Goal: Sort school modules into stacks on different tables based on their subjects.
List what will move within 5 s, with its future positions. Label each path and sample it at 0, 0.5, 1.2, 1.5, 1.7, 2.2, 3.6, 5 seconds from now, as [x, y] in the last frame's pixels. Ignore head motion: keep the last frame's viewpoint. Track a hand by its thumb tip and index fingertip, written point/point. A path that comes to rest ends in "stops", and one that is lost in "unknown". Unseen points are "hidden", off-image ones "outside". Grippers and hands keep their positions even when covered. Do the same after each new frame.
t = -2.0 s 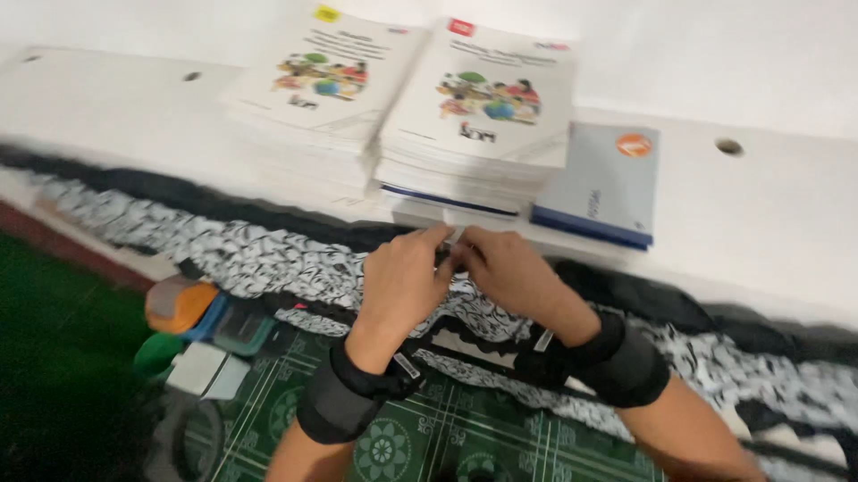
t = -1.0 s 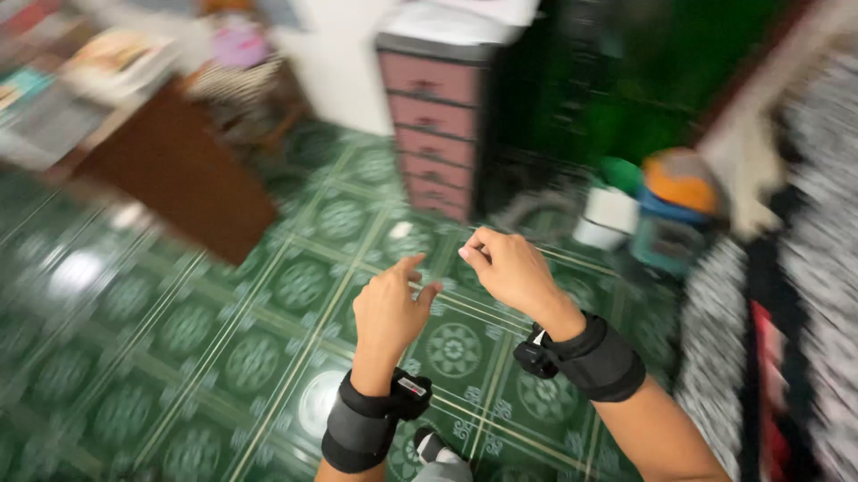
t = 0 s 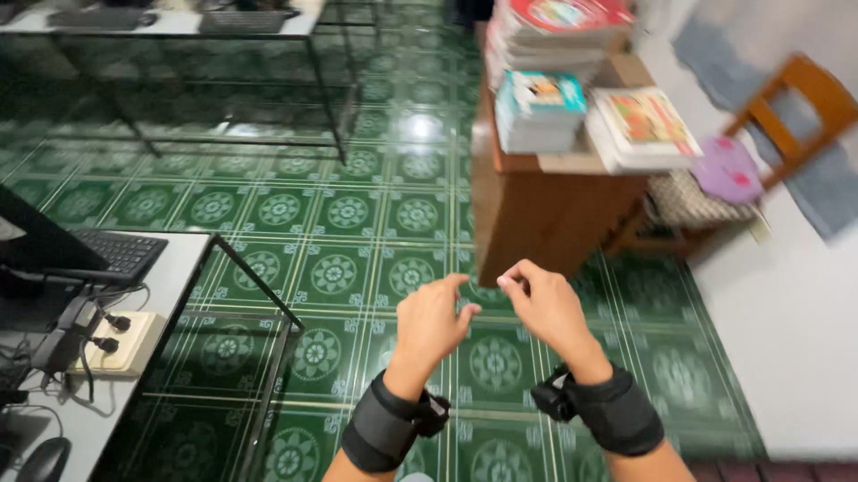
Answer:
Artistic Gymnastics booklet: hidden hidden [554, 6] [554, 6] [554, 6] [539, 15] outside outside
round pink cleaning cloth: hidden hidden [548, 6] [548, 6] [548, 6] [531, 11] outside [570, 5]
left hand: [476, 307]/[464, 277] [398, 152]/[388, 133] [409, 10]/outside outside outside outside outside outside
right hand: [503, 280]/[509, 280] [410, 125]/[420, 128] outside outside outside outside outside outside

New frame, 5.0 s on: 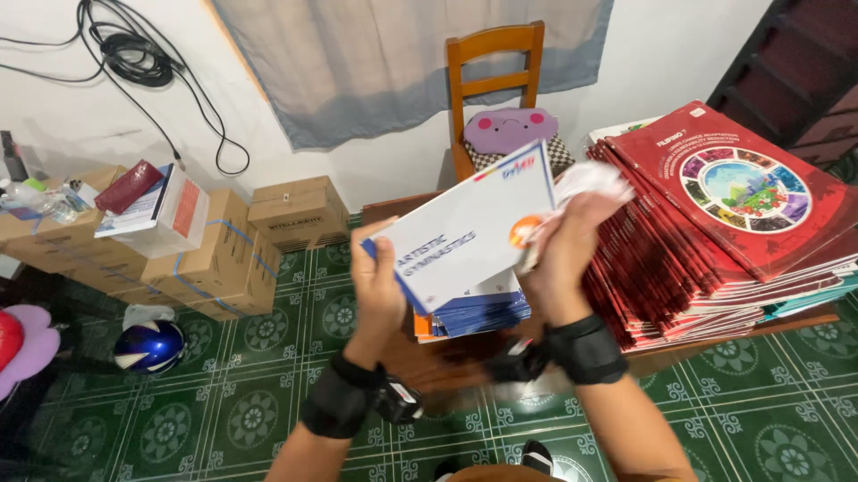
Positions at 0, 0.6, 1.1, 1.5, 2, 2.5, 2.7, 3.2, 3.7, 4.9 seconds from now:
Artistic Gymnastics booklet: [463, 230] [458, 223] [461, 263] [406, 175] [468, 234] [475, 234] [474, 236] [511, 230] [641, 237] outside
round pink cleaning cloth: [578, 201] [458, 279] [495, 186] [450, 263] [498, 285] [498, 285] [498, 285] [498, 285] [498, 285] hidden
left hand: [383, 240]/[393, 224] [393, 191]/[456, 188] [456, 269]/[457, 224] [390, 197]/[383, 172] [425, 248]/[450, 247] [424, 250]/[423, 226] [426, 257]/[416, 227] [459, 244]/[453, 211] [587, 238]/[591, 200] outside
right hand: [585, 197]/[563, 215] [454, 308]/[441, 270] [491, 189]/[483, 152] [452, 285]/[427, 266] [505, 214]/[477, 225] [511, 230]/[504, 238] [505, 239]/[521, 256] [547, 237]/[567, 245] [698, 257]/[716, 276] outside

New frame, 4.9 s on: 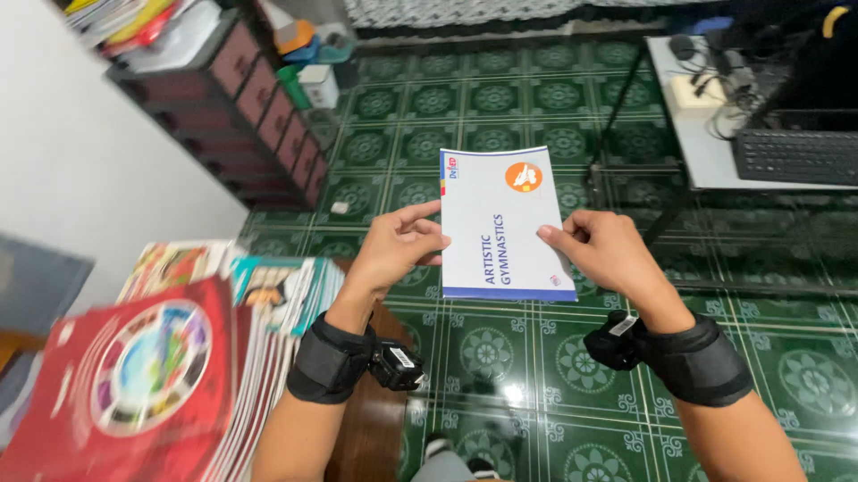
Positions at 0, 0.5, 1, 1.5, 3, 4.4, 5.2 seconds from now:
Artistic Gymnastics booklet: [504, 224] [534, 86] outside outside outside outside outside
left hand: [444, 240]/[443, 204] [482, 100]/[485, 78] outside outside outside outside outside
right hand: [544, 233]/[569, 245] [567, 93]/[592, 107] outside/[585, 12] outside outside outside outside

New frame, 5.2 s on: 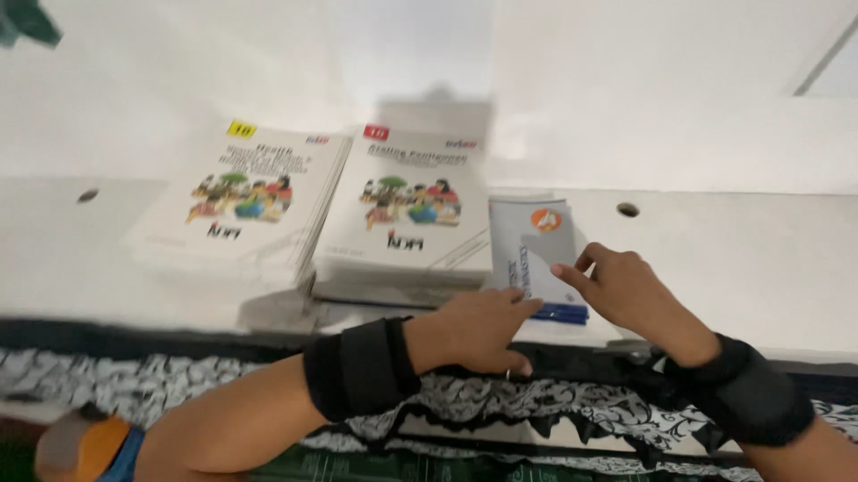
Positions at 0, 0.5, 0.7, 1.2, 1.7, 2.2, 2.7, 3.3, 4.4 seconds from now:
Artistic Gymnastics booklet: [535, 254] [490, 247] [490, 247] hidden hidden hidden hidden hidden hidden
left hand: [524, 373]/[535, 299] [369, 418]/[353, 366] outside/[212, 461] outside unknown
right hand: [557, 269]/[588, 279] [348, 373]/[363, 370] [222, 459]/[232, 447] outside unknown

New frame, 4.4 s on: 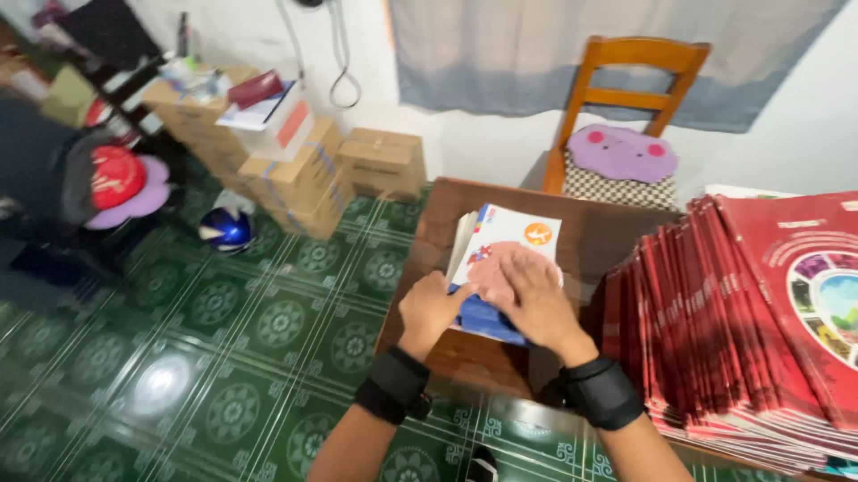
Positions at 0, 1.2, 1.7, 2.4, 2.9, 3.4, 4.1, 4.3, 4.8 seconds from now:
Baseball booklet: [509, 257] [536, 239] [531, 232] [516, 226] [506, 216] [511, 238] [506, 249] [499, 242] [525, 244]
round pink cleaning cloth: [507, 272] [599, 215] [647, 194] [674, 232] [503, 253] [561, 202] [572, 222] [560, 273] hidden
left hand: [476, 287]/[444, 292] [499, 225]/[509, 215] [464, 224]/[478, 218] [435, 199]/[448, 198] [469, 155]/[516, 188] [494, 218]/[518, 187] [482, 265]/[497, 230] [464, 257]/[480, 231] [484, 251]/[489, 250]
right hand: [497, 288]/[502, 251] [552, 226]/[613, 193] [631, 220]/[695, 199] [680, 252]/[659, 222] [500, 284]/[510, 247] [522, 230]/[575, 173] [577, 223]/[571, 223] [571, 247]/[583, 238] [568, 260]/[554, 269]

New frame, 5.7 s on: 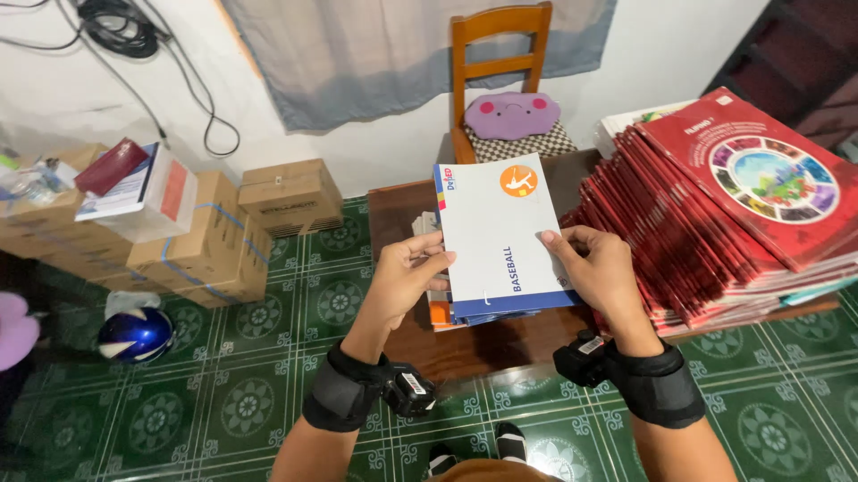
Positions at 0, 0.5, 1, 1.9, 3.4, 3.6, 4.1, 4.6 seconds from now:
Baseball booklet: [501, 236] [587, 247] [802, 287] outside outside outside outside outside
left hand: [450, 254]/[455, 232] [529, 259]/[534, 237] [723, 277]/[726, 252] outside outside outside outside outside
right hand: [544, 236]/[553, 246] [638, 253]/[641, 262] outside outside outside outside outside outside

